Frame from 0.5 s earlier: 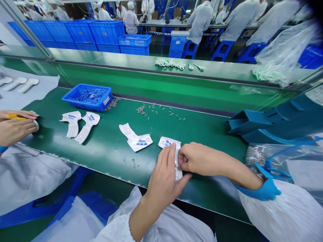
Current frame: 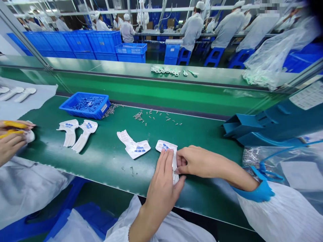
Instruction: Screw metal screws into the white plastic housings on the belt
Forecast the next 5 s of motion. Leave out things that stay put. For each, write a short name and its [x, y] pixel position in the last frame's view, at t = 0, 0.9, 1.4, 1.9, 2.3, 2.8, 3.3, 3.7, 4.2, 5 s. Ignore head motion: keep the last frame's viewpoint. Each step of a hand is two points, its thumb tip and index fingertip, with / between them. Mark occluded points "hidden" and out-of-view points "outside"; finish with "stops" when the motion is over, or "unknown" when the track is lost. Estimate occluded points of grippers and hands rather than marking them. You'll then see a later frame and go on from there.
white plastic housing with blue buttons: [171, 155] [184, 92] [225, 93] stops
left hand: [181, 176]/[174, 151] [194, 88]/[190, 85] [189, 110]/[185, 133] [163, 130]/[209, 138] [144, 159]/[139, 159] [105, 152]/[137, 133] [107, 164]/[157, 138] [174, 176]/[177, 192] [163, 167]/[161, 158] [139, 153]/[145, 145]
right hand: [179, 169]/[183, 170] [192, 128]/[188, 129] [179, 125]/[177, 117] [184, 127]/[179, 128] [183, 128]/[183, 132] [183, 134]/[184, 136] [186, 137]/[186, 139] [187, 137]/[186, 138] stops

